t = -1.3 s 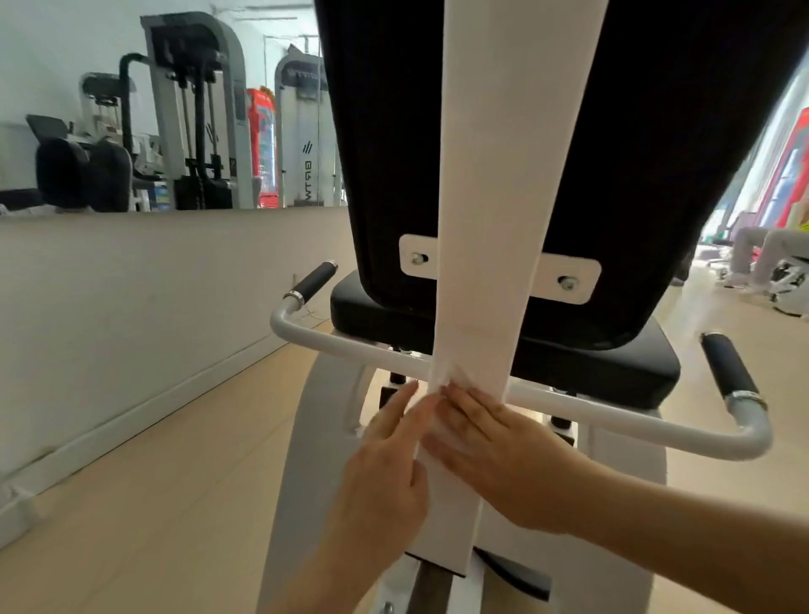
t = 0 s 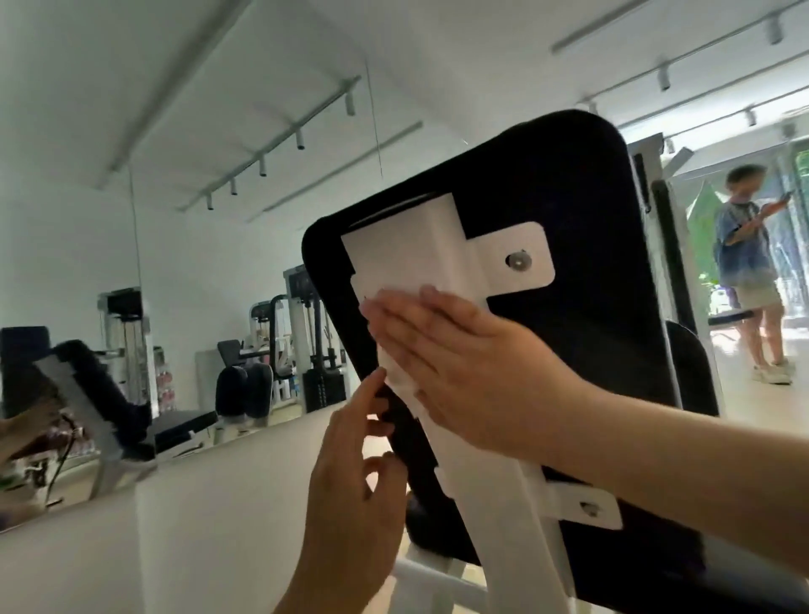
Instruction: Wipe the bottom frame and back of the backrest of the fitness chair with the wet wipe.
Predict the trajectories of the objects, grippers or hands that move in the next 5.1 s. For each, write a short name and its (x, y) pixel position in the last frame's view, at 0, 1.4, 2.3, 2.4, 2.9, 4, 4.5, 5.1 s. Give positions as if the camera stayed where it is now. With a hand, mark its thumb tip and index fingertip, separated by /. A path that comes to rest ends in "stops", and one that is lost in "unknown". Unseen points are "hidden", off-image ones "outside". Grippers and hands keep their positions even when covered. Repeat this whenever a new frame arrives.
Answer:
white wet wipe: (392, 361) (514, 385) outside outside hidden outside (487, 576) (432, 582)
left hand: (393, 454)/(396, 372) (492, 445)/(514, 412) outside outside outside outside outside (443, 582)/(446, 562)
right hand: (420, 404)/(379, 337) (442, 454)/(491, 389) outside outside outside outside outside/(457, 582) (442, 594)/(416, 518)

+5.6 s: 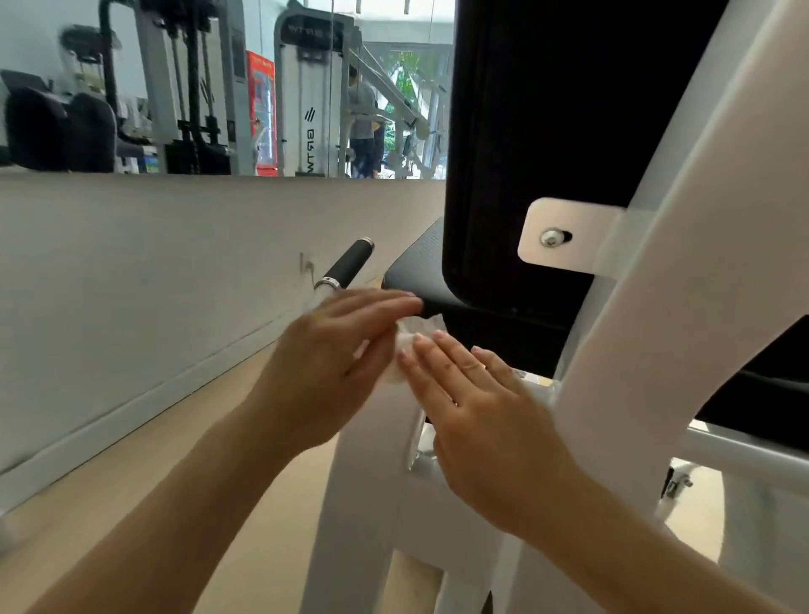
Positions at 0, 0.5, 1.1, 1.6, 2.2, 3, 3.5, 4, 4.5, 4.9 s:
white wet wipe: (415, 337) (551, 384) (553, 356) (756, 136) (766, 78) (521, 483) (491, 499) (491, 549) (482, 543) outside
left hand: (390, 324)/(410, 300) (539, 365)/(515, 400) (549, 371)/(548, 390) (770, 191)/(732, 72) (767, 170)/(786, 49) (553, 534)/(528, 480) (469, 521)/(477, 505) (474, 556)/(474, 561) (463, 551)/(464, 572) (445, 609)/(453, 597)
right hand: (440, 433)/(411, 356) (587, 474)/(548, 460) (599, 461)/(572, 457) (660, 370)/(702, 320) (719, 299)/(700, 160) outside/(558, 537) outside/(524, 566) outside outside outside

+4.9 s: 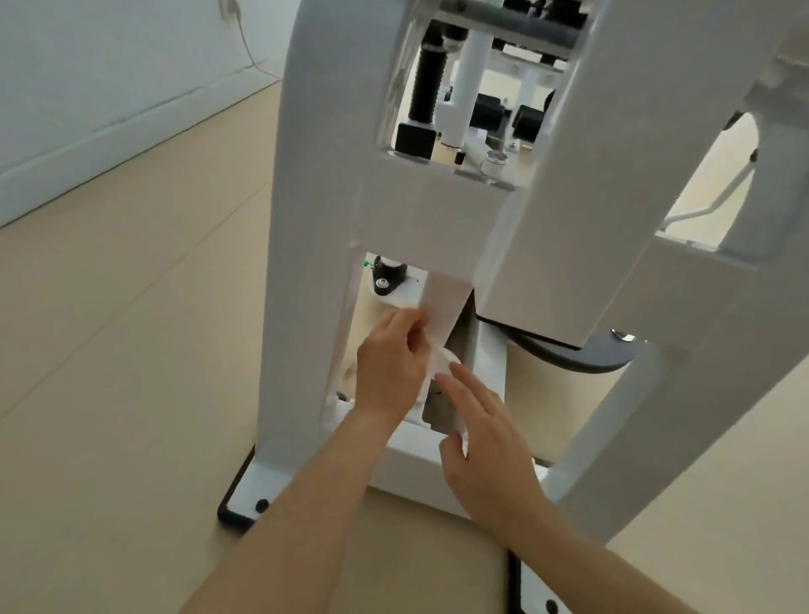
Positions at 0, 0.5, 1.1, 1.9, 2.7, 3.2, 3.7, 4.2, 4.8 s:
white wet wipe: (439, 354) (443, 340) (393, 351) (403, 405) (456, 376) (484, 361) (484, 399) (476, 394) (516, 521)
left hand: (417, 330)/(425, 319) (435, 338)/(441, 335) (386, 369)/(407, 348) (397, 429)/(393, 413) (496, 475)/(499, 409) (449, 444)/(452, 417) (448, 436)/(455, 421) (420, 469)/(436, 445) (479, 529)/(512, 519)
right hand: (452, 426)/(434, 365) (448, 374)/(430, 348) (418, 376)/(404, 363) (412, 427)/(406, 428) (491, 439)/(489, 413) (452, 398)/(481, 357) (465, 440)/(475, 413) (459, 417)/(461, 394) (542, 570)/(526, 523)

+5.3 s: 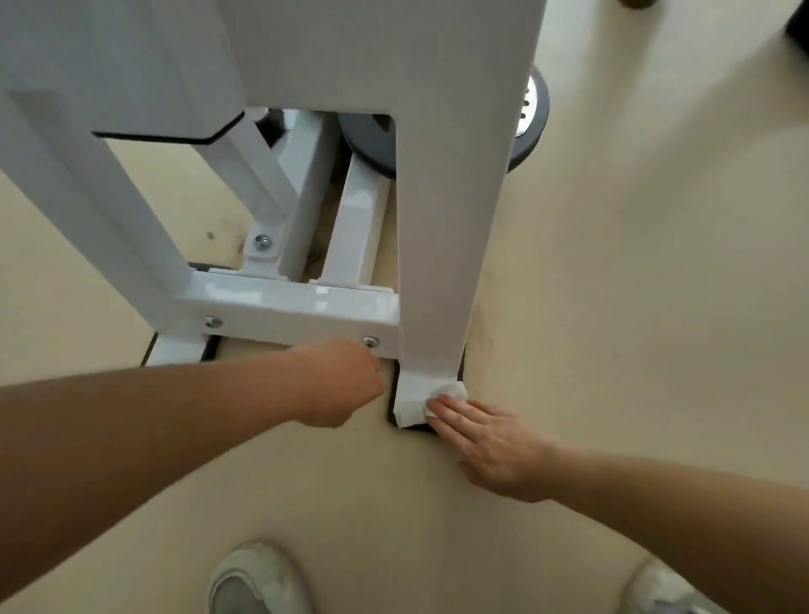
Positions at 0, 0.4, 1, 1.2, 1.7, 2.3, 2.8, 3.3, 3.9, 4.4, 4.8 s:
white wet wipe: (427, 401) (477, 314) (479, 312) (477, 360) (460, 382) (500, 260) (491, 238) (452, 103) (368, 143) (286, 307) (233, 335)
left hand: (347, 387)/(360, 391) (445, 406)/(461, 366) (431, 403)/(440, 376) (443, 389)/(444, 364) (440, 419)/(435, 388) (507, 308)/(506, 242) (460, 277)/(483, 210) (453, 230)/(495, 133) (327, 365)/(361, 330) (184, 408)/(214, 373) (185, 376)/(206, 353)
right hand: (462, 460)/(443, 416) (498, 324)/(469, 321) (485, 350)/(454, 323) (491, 404)/(458, 388) (472, 389)/(457, 381) (503, 283)/(489, 271) (477, 270)/(489, 201) (502, 107)/(478, 40) (441, 201)/(406, 165) (325, 328)/(305, 330) (271, 340)/(264, 338)

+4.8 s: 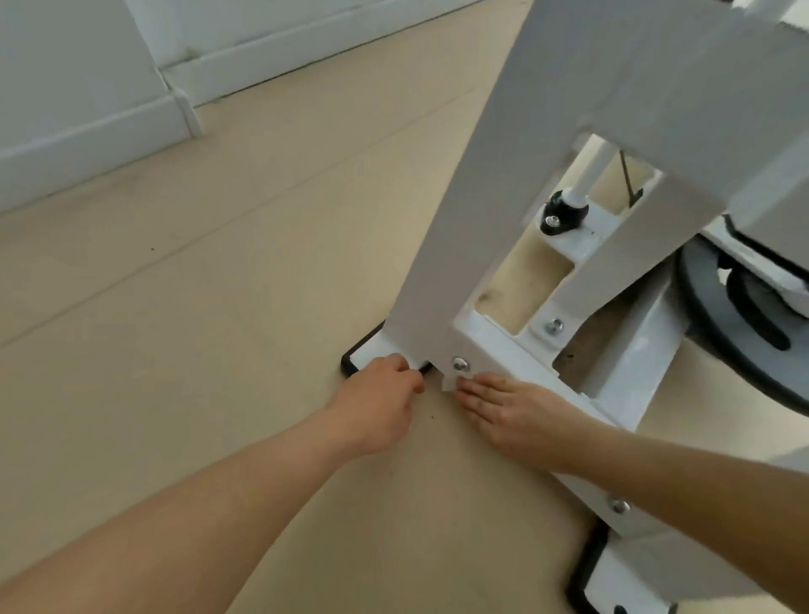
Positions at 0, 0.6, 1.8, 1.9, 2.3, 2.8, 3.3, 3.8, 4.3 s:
white wet wipe: (453, 381) (365, 348) hidden hidden (404, 312) outside hidden hidden hidden
left hand: (399, 395)/(422, 382) (335, 358)/(355, 330) (350, 371)/(363, 336) (361, 366)/(373, 329) (428, 347)/(416, 302) outside unknown
right hand: (495, 416)/(478, 404) (373, 397)/(362, 363) (417, 356)/(415, 349) (429, 337)/(423, 332) (415, 301)/(405, 292) outside unknown

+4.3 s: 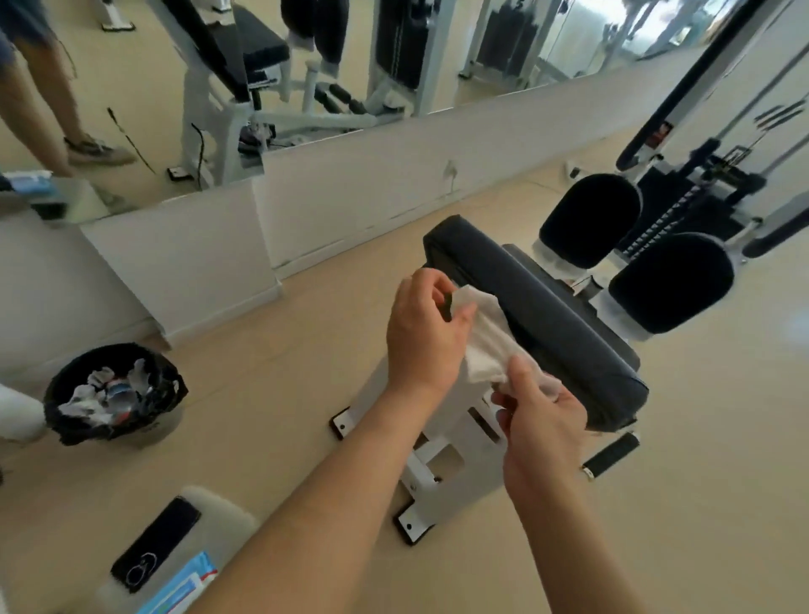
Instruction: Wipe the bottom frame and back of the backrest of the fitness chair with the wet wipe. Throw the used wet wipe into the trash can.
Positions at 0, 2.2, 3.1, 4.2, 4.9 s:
white wet wipe: (490, 342) (422, 333) (525, 393) (492, 386) (511, 379)
left hand: (473, 296)/(456, 292) (458, 340)/(466, 312) (487, 391)/(504, 362) (454, 397)/(509, 381) (449, 373)/(493, 365)
right hand: (520, 353)/(508, 368) (426, 420)/(441, 390) (504, 367)/(520, 350) (465, 390)/(497, 382) (492, 388)/(478, 381)

